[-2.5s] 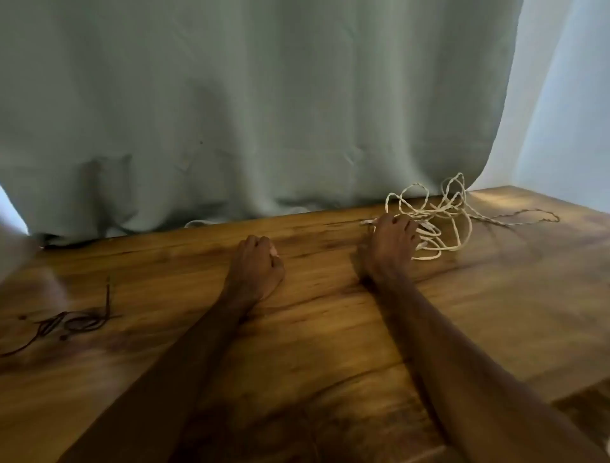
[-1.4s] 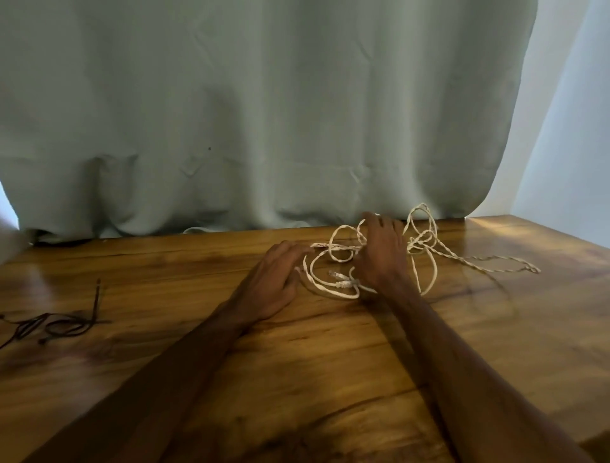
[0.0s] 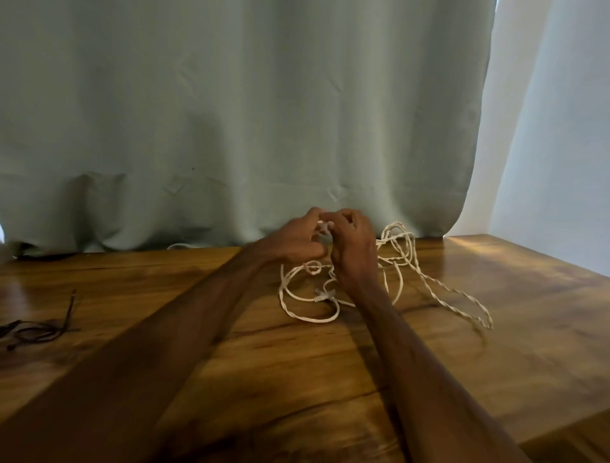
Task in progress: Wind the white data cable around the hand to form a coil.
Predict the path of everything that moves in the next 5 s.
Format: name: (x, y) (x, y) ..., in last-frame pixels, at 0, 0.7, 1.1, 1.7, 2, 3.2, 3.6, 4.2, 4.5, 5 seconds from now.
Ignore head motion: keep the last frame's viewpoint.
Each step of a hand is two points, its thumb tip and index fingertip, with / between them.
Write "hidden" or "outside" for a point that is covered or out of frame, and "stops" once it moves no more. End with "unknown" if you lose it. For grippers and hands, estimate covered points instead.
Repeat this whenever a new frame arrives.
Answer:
white twisted data cable: (334, 263) (298, 202) (310, 200) (274, 179) (286, 227) (218, 225) (249, 235) (265, 275) (256, 277) (252, 271)
white twisted data cable: (396, 263) (360, 265) (359, 261) (369, 263) (360, 260) (352, 261) (397, 259) stops
left hand: (330, 250)/(329, 220) (256, 164)/(261, 170) (265, 181)/(264, 184) (229, 178)/(217, 184) (294, 252)/(293, 237) (210, 213)/(213, 213) (246, 228)/(243, 231) (232, 233)/(240, 233) (223, 231)/(246, 240) (221, 248)/(230, 237)
right hand: (336, 236)/(326, 217) (371, 224)/(374, 230) (319, 227)/(315, 227) (312, 224)/(315, 220) (293, 240)/(293, 241) (288, 280)/(286, 269) (332, 266)/(334, 262) (281, 248)/(272, 269) (258, 278)/(259, 291) (272, 282)/(262, 280)

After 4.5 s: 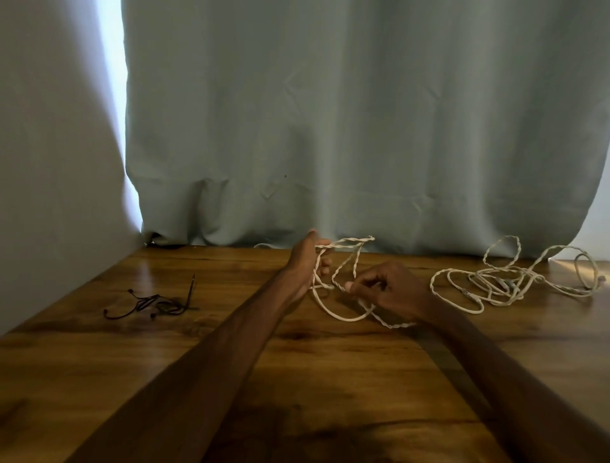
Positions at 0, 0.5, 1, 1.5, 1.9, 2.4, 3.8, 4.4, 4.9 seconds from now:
white twisted data cable: (343, 282) (338, 275) (339, 256) (340, 263) (348, 258) (353, 267) (357, 262) (344, 273) (329, 274)
left hand: (313, 235)/(333, 245) (310, 251)/(318, 240) (306, 230)/(309, 224) (332, 243)/(334, 243) (322, 227)/(333, 230) (355, 232)/(363, 240) (358, 233)/(365, 250) (364, 244)/(374, 220) (334, 248)/(338, 227)
right hand: (347, 283)/(347, 295) (359, 288)/(349, 285) (369, 260)/(363, 251) (342, 279)/(337, 269) (352, 277)/(354, 294) (369, 239)/(378, 219) (389, 246)/(379, 232) (362, 267)/(361, 268) (345, 275)/(352, 287)

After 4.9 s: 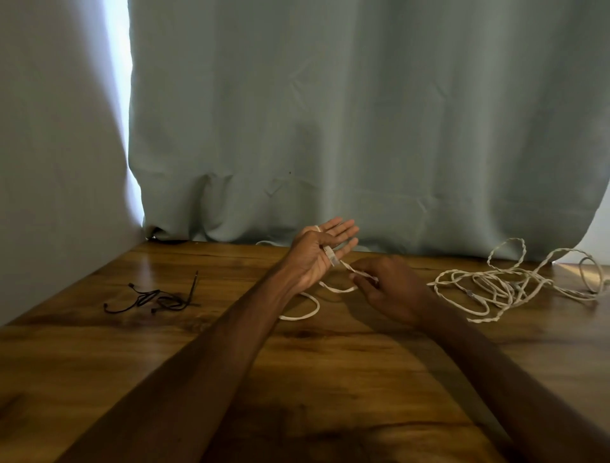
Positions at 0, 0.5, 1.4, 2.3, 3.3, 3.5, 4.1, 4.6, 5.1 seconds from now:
white twisted data cable: (334, 272) (336, 275) (381, 292) (395, 312) (323, 295) (326, 288) (355, 296) (369, 294) (345, 291)
left hand: (339, 246)/(343, 225) (340, 256)/(344, 227) (343, 255)/(346, 233) (398, 235)/(424, 248) (323, 237)/(334, 229) (323, 235)/(337, 227) (359, 249)/(374, 258) (393, 239)/(378, 263) (363, 235)/(373, 234)
right hand: (351, 273)/(357, 285) (344, 291)/(332, 289) (376, 257)/(368, 271) (389, 250)/(380, 269) (324, 295)/(320, 309) (338, 284)/(337, 302) (361, 260)/(358, 265) (393, 239)/(380, 229) (343, 283)/(343, 297)

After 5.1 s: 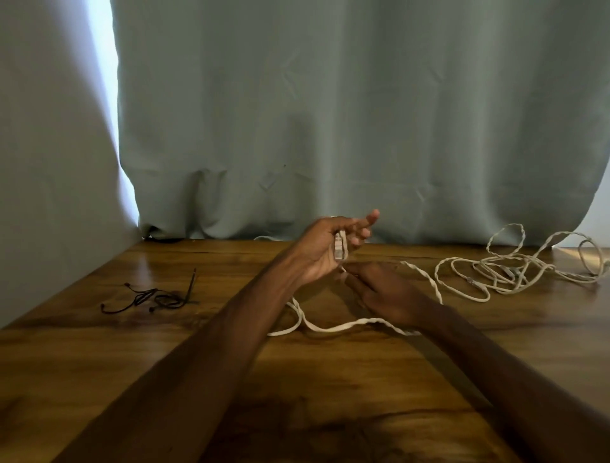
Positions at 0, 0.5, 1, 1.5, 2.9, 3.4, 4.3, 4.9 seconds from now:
white twisted data cable: (343, 282) (329, 278) (338, 294) (343, 297) (352, 288) (361, 265) (354, 265) (359, 252)
left hand: (360, 224)/(369, 223) (338, 230)/(342, 224) (351, 242)/(354, 241) (378, 240)/(386, 283) (308, 210)/(333, 222) (313, 207)/(339, 223) (314, 226)/(328, 249) (348, 240)/(352, 274)
right hand: (341, 274)/(342, 288) (347, 270)/(349, 288) (348, 267)/(344, 282) (368, 251)/(365, 253) (340, 264)/(346, 231) (373, 281)/(379, 248) (368, 310)/(358, 310) (375, 259)/(377, 229)

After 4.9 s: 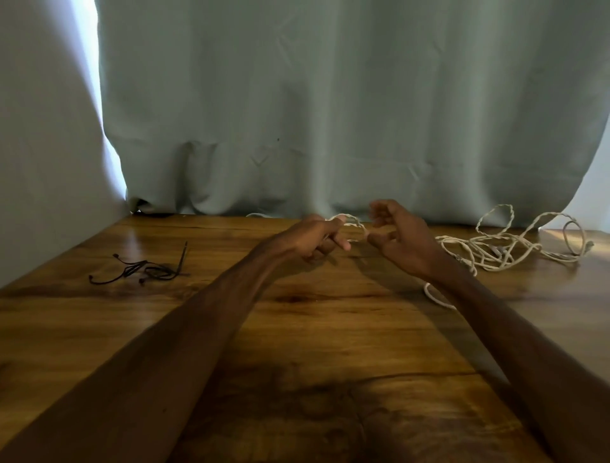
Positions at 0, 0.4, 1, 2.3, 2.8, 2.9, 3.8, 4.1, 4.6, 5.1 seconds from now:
white twisted data cable: (353, 227) (368, 239) (351, 232) (323, 223) (333, 216) (330, 220) (315, 213) (342, 228) (333, 235) (345, 239)
left hand: (342, 215)/(345, 249) (384, 220)/(373, 252) (374, 198)/(393, 209) (332, 216)/(327, 240) (324, 176)/(325, 194) (320, 170)/(322, 188) (298, 191)/(300, 221) (359, 229)/(336, 253) (360, 246)/(337, 258) (342, 233)/(352, 272)
right hand: (367, 234)/(371, 205) (380, 216)/(372, 229) (349, 260)/(347, 267) (344, 243)/(341, 252) (359, 233)/(340, 237) (353, 241)/(333, 236) (351, 216)/(337, 228) (394, 209)/(377, 219) (362, 252)/(355, 251) (360, 233)/(361, 233)

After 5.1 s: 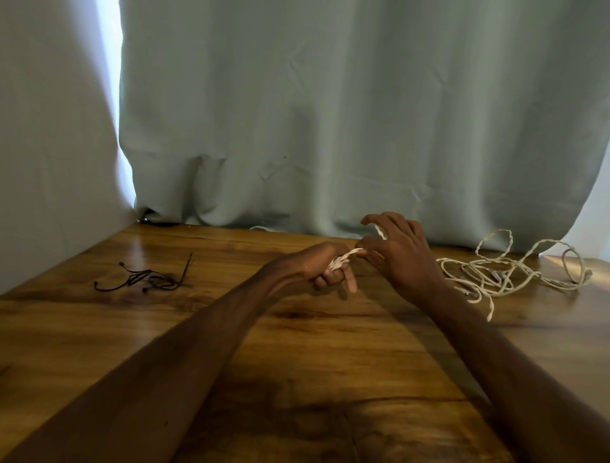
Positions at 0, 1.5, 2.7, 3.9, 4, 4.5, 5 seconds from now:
white twisted data cable: (345, 258) (338, 246) (339, 246) (350, 250) (342, 255) (339, 246) (321, 244)
left hand: (343, 251)/(351, 290) (348, 201)/(372, 204) (351, 233)/(356, 251) (374, 234)/(356, 251) (370, 233)/(351, 248) (350, 214)/(344, 220) (322, 218)/(321, 221)
right hand: (360, 252)/(361, 252) (337, 264)/(331, 292) (350, 247)/(341, 264) (375, 231)/(364, 235) (368, 234)/(360, 247) (345, 264)/(342, 273) (322, 275)/(332, 289)

